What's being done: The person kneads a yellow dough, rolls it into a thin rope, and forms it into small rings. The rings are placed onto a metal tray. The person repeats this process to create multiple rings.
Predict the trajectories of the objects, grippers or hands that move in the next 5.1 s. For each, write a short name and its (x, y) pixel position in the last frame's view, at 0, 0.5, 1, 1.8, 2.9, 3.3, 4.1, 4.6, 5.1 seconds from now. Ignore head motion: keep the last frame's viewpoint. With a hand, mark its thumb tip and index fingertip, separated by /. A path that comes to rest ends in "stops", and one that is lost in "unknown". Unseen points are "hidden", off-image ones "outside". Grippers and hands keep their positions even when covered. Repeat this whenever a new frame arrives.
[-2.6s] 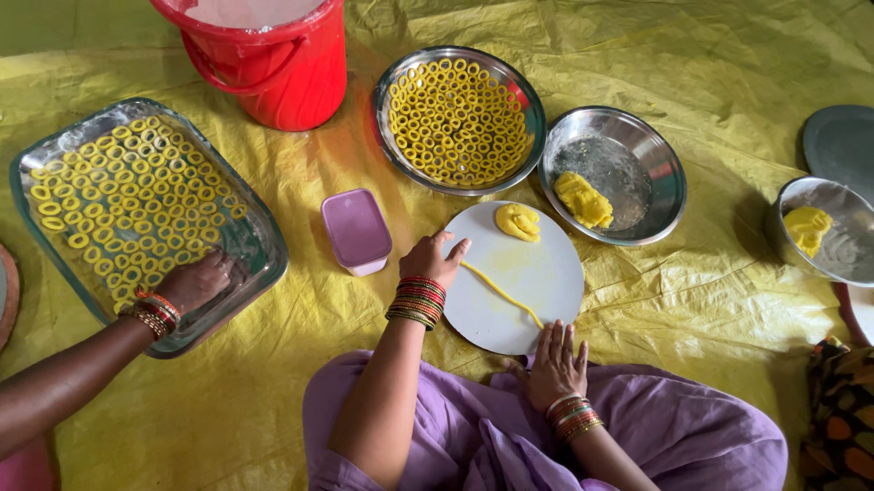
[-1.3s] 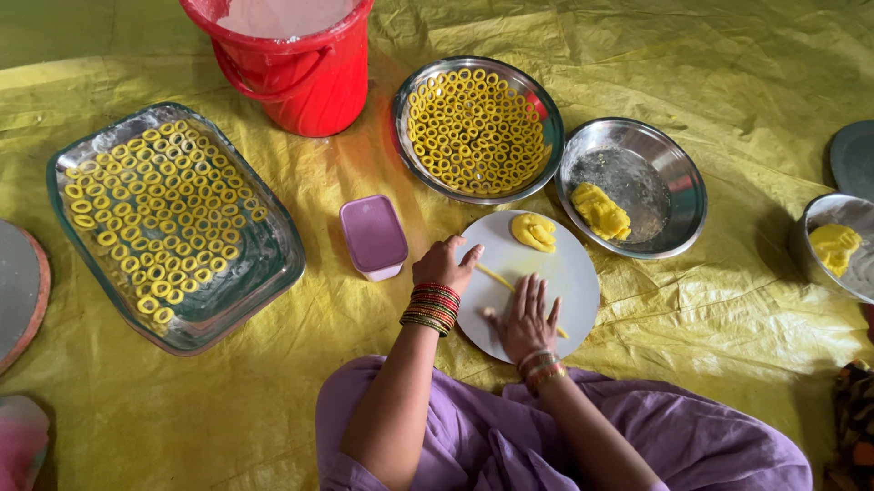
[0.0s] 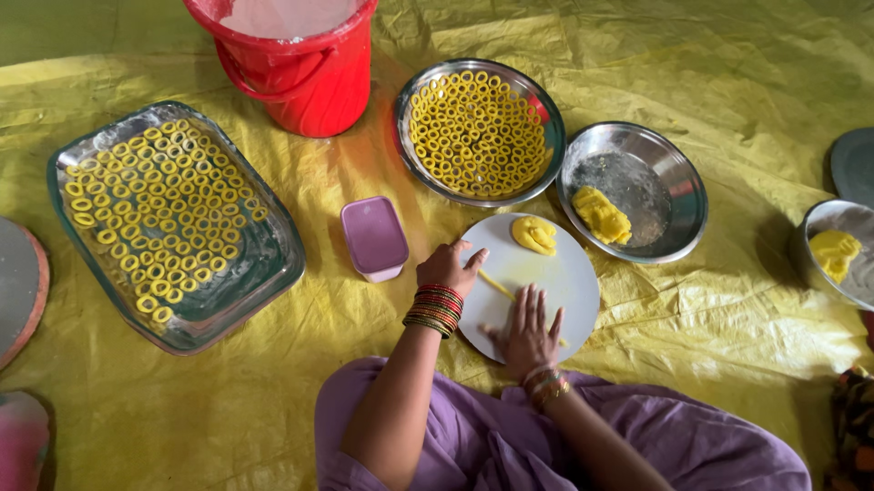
yellow dough rope: (508, 293) (535, 287) (534, 282) (536, 280) (548, 274) (546, 276) (534, 295) stops
right hand: (483, 327)/(524, 289) (571, 331)/(618, 303) (549, 342)/(589, 310) (550, 338)/(593, 309) (589, 322)/(635, 308) (564, 301)/(601, 278) (488, 299)/(527, 265) (480, 280)/(524, 247) (484, 288)/(530, 258)

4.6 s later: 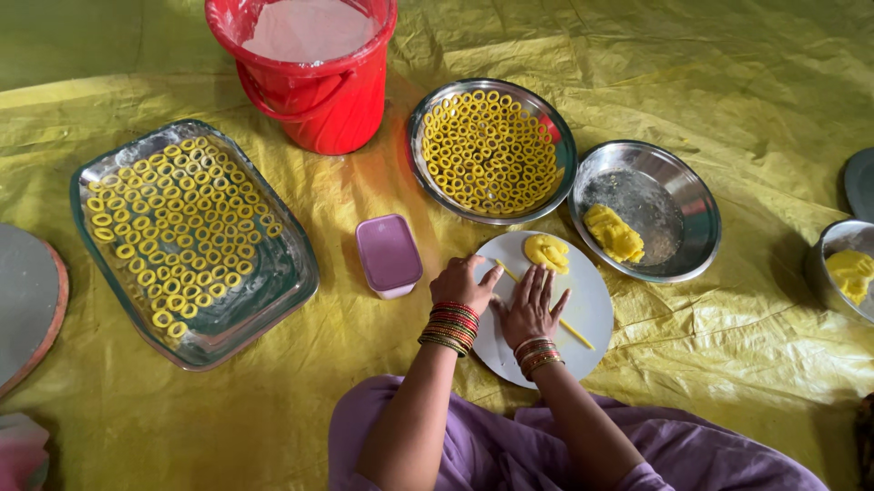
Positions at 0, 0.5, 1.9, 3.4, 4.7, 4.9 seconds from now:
yellow dough rope: (541, 306) (544, 309) (516, 318) (526, 344) (510, 340) (502, 329)
left hand: (500, 270)/(479, 261) (499, 266)/(479, 257) (499, 264)/(478, 255) (483, 255)/(472, 248) (466, 292)/(469, 294) (462, 290)/(471, 285)
right hand: (490, 296)/(534, 264) (494, 304)/(540, 275) (522, 316)/(565, 286) (458, 334)/(470, 293) (532, 345)/(543, 315) (490, 377)/(513, 324)

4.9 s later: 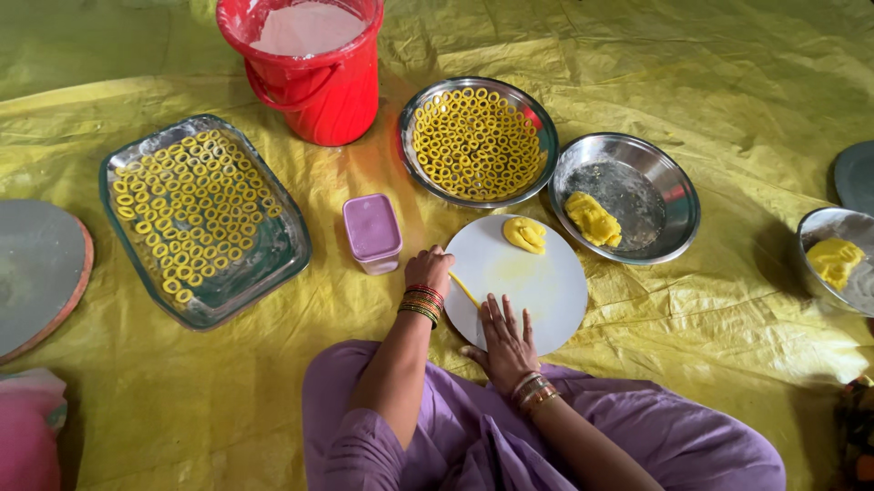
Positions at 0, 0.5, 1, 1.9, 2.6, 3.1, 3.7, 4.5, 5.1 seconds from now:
yellow dough rope: (477, 303) (486, 296) (488, 310) (487, 310) (491, 284) (499, 287) (502, 290) (494, 303) (503, 306)
small yellow dough ring: hidden hidden hidden hidden hidden hidden hidden (476, 262) (490, 276)
left hand: (441, 268)/(451, 264) (442, 273)/(453, 261) (448, 265)/(448, 269) (455, 276)/(450, 270) (485, 274)/(488, 260) (489, 277)/(494, 260) (487, 274)/(504, 261) (471, 257)/(474, 238) (488, 278)/(488, 256)
right hand: (464, 348)/(488, 299) (466, 338)/(496, 291) (515, 303)/(542, 278) (517, 351)/(530, 328) (491, 301)/(490, 286) (499, 293)/(493, 286) (501, 292)/(494, 287) (487, 302)/(482, 293) (509, 283)/(495, 274)

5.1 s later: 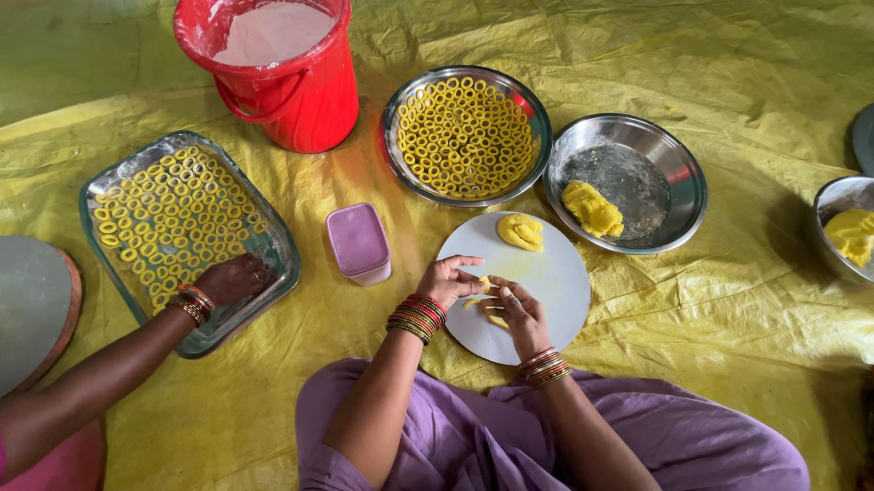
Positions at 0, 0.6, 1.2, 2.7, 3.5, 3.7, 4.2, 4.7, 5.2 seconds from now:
small yellow dough ring: (485, 284) (490, 293) (541, 175) (451, 181) (453, 189) (451, 187) hidden hidden hidden
left hand: (483, 286)/(483, 262) (480, 284)/(478, 271) (489, 277)/(481, 266) (482, 286)/(478, 272) (483, 286)/(479, 275) (484, 286)/(479, 272) (484, 284)/(480, 272) (477, 269)/(477, 266) (467, 300)/(465, 294)
right hand: (504, 291)/(490, 282) (500, 299)/(495, 292) (550, 182)/(548, 176) (437, 183)/(437, 180) (452, 192)/(451, 191) (450, 190)/(449, 186) (448, 182)/(442, 185) (482, 208)/(478, 201) (544, 319)/(544, 310)

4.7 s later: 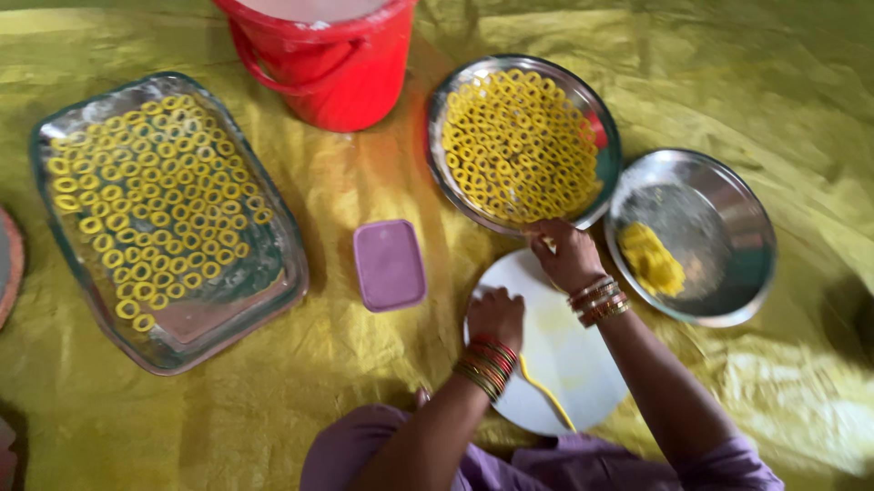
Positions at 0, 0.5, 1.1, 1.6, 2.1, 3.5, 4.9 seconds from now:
yellow dough rope: (545, 391) (545, 391) (530, 361) (539, 354) (553, 359) (543, 374) (543, 374)
left hand: (514, 311)/(512, 304) (495, 342)/(493, 333) (519, 334)/(518, 320) (538, 336)/(542, 323) (542, 350)/(556, 332) (541, 336)/(540, 305) (532, 340)/(534, 315)
right hand: (534, 245)/(531, 234) (585, 389)/(585, 377) (522, 376)/(523, 358) (538, 360)/(530, 344) (548, 355)/(537, 343) (561, 348)/(540, 335) (554, 353)/(546, 341)

